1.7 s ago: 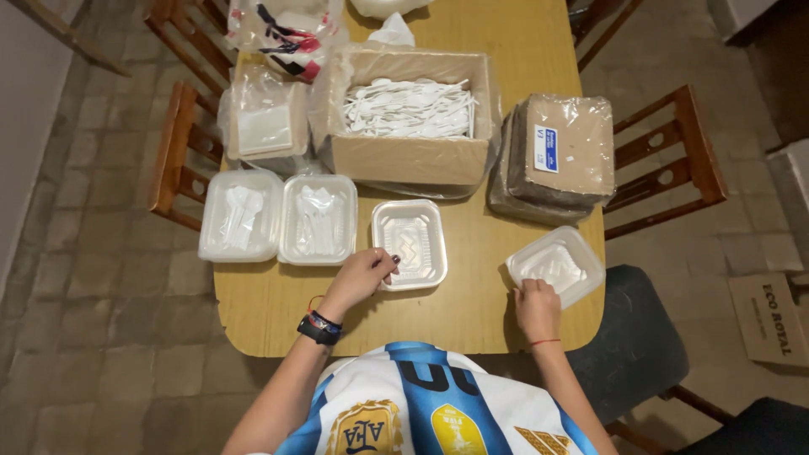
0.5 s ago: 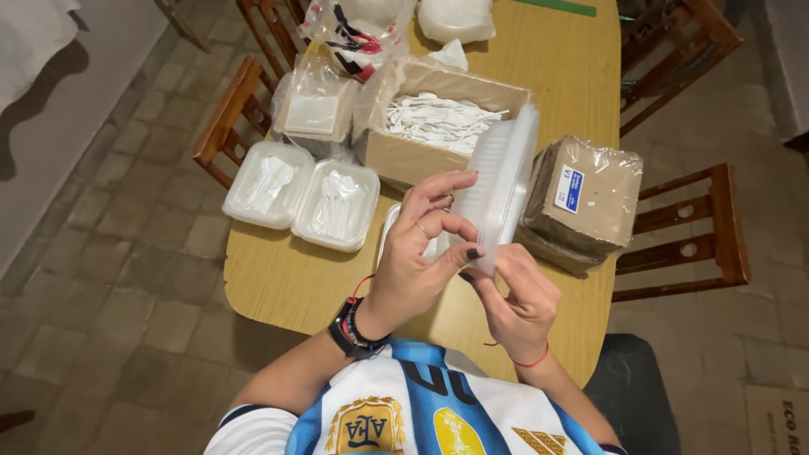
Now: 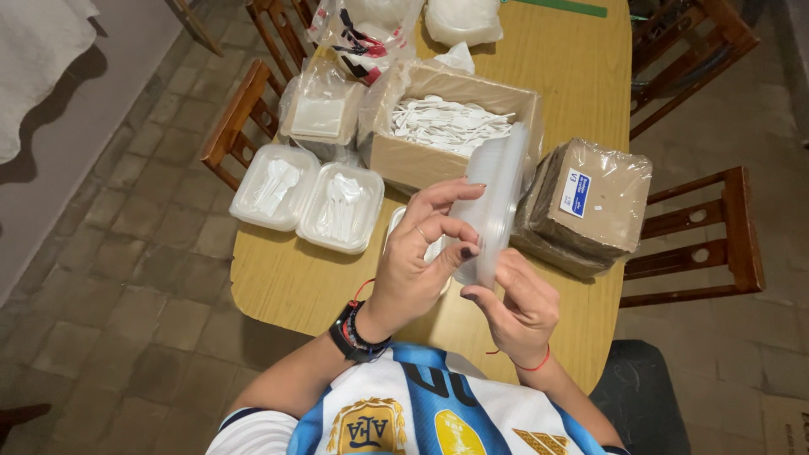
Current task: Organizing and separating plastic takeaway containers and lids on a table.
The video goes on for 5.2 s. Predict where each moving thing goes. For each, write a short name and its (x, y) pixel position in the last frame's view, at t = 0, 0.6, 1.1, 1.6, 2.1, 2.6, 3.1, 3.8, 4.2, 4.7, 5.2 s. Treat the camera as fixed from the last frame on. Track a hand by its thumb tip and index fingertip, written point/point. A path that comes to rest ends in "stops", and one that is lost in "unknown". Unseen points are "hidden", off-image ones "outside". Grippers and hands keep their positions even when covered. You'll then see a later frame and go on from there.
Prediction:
stack of clear plastic containers: (493, 202) (520, 189) (461, 210) (467, 227) (471, 228) (471, 227) (468, 230) (460, 256) (459, 251) (451, 241) (399, 216)
clear plastic container: hidden hidden hidden hidden hidden hidden hidden hidden hidden (475, 206) (528, 230)
left hand: (480, 248)/(473, 242) (472, 247)/(467, 233) (488, 278)/(464, 170) (489, 253)/(482, 184) (490, 255)/(481, 192) (492, 254)/(482, 193) (492, 257)/(475, 202) (449, 241)/(463, 222) (457, 247)/(469, 224) (462, 244)/(463, 236) (363, 194)/(367, 170)
right hand: (462, 287)/(476, 267) (476, 266)/(489, 251) (476, 287)/(475, 272) (495, 266)/(485, 256) (506, 259)/(494, 254) (510, 256)/(495, 259) (508, 254)/(496, 263) (509, 256)/(497, 262) (485, 235)/(489, 226) (511, 221)/(511, 200) (518, 282)/(519, 259)

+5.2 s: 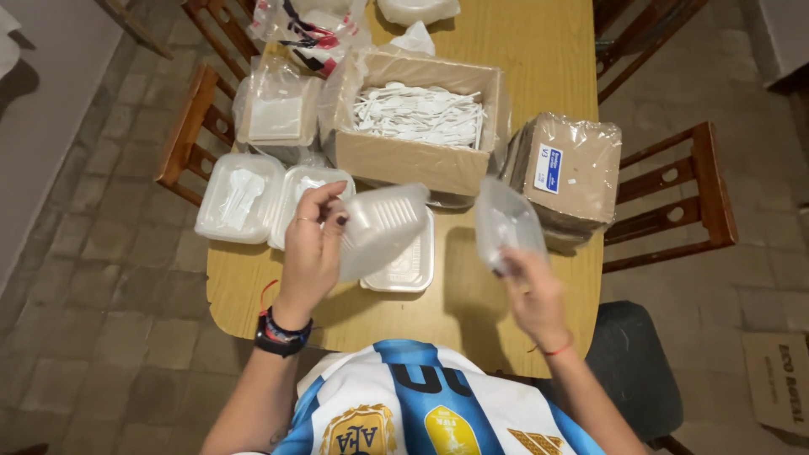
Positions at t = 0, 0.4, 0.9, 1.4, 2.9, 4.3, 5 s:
stack of clear plastic containers: (379, 230) (371, 219) (387, 249) (382, 180) (417, 164) (335, 193) (272, 157)
clear plastic container: (509, 227) (486, 278) (464, 296) stops
clear plastic container: hidden hidden hidden hidden hidden (390, 155) (399, 245)
left hand: (340, 212)/(341, 188) (343, 212)/(346, 189) (362, 236)/(374, 221) (354, 255)/(334, 227) (356, 269)/(358, 265) (347, 229)/(341, 232) (260, 205)/(258, 210)
right hand: (506, 274)/(504, 253) (471, 322)/(461, 299) (463, 272)/(478, 239) (390, 255)/(394, 242) (388, 264)/(381, 257) (456, 189)/(462, 185) (382, 285)/(373, 270)

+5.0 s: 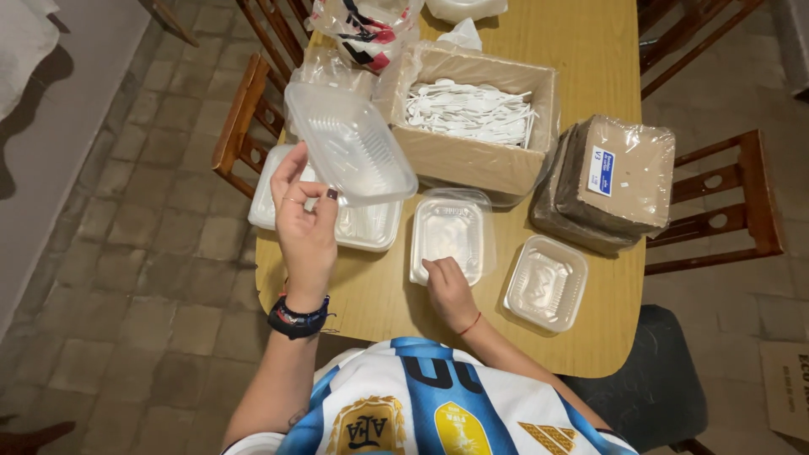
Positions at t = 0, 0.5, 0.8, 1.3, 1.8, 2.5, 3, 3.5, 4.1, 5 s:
stack of clear plastic containers: (350, 143) (371, 147) (421, 136) (452, 146) (457, 153) (459, 159) (437, 169) (393, 171) (361, 146) (455, 160)
clear plastic container: (454, 236) (445, 243) (444, 258) (444, 258) (444, 258) (444, 258) (444, 258) (444, 258) hidden hidden
clear plastic container: hidden hidden hidden hidden hidden hidden hidden (506, 187) (446, 243) (440, 264)
left hand: (335, 191)/(334, 196) (353, 195)/(354, 199) (403, 203)/(406, 205) (445, 243)/(437, 230) (455, 263)/(445, 250) (459, 249)/(454, 248) (448, 229)/(445, 234) (364, 202)/(361, 207) (330, 187)/(326, 196) (443, 235)/(439, 228)
right hand: (432, 275)/(425, 261) (420, 284)/(423, 262) (454, 225)/(474, 199) (442, 247)/(453, 221) (451, 272)/(467, 237) (456, 264)/(471, 234) (462, 221)/(471, 219) (570, 182)/(580, 169) (432, 285)/(418, 266) (444, 251)/(452, 224)

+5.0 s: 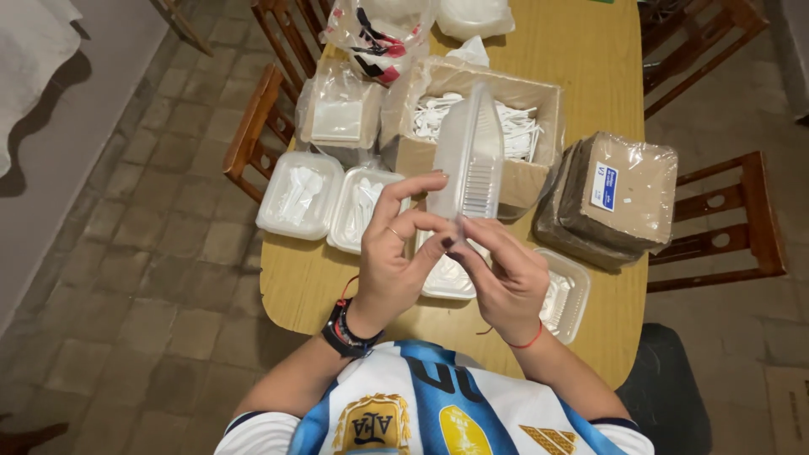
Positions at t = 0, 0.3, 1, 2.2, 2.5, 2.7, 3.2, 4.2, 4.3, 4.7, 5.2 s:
stack of clear plastic containers: (468, 162) (460, 176) (459, 186) (457, 188) (450, 184) (471, 181) (481, 193) (496, 187) (497, 177) (442, 175) (432, 177)
left hand: (453, 234)/(450, 227) (459, 248)/(454, 239) (465, 252)/(461, 238) (466, 247)/(462, 242) (456, 246)/(451, 239) (453, 241)/(446, 238) (440, 237)/(440, 233) (442, 244)/(444, 247) (444, 241)/(445, 246) (440, 238)/(441, 233) (452, 239)/(450, 239)
right hand: (453, 251)/(462, 224) (458, 264)/(468, 234) (467, 267)/(474, 236) (469, 263)/(477, 235) (468, 258)/(469, 229) (461, 251)/(463, 226) (450, 247)/(451, 227) (445, 253)/(456, 238) (447, 249)/(456, 234) (454, 246)/(451, 230) (460, 236)/(465, 233)

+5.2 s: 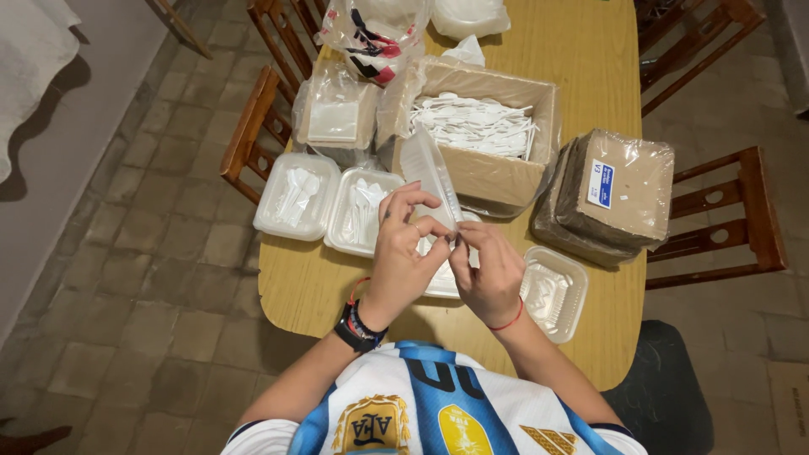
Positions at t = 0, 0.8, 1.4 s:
stack of clear plastic containers: (430, 177) (426, 211) (377, 134)
clear plastic container: hidden (492, 187) (490, 208)
left hand: (449, 239)/(447, 239) (414, 230)/(420, 232) (350, 194)/(353, 198)
right hand: (458, 236)/(462, 233) (553, 199)/(558, 185) (471, 254)/(467, 240)

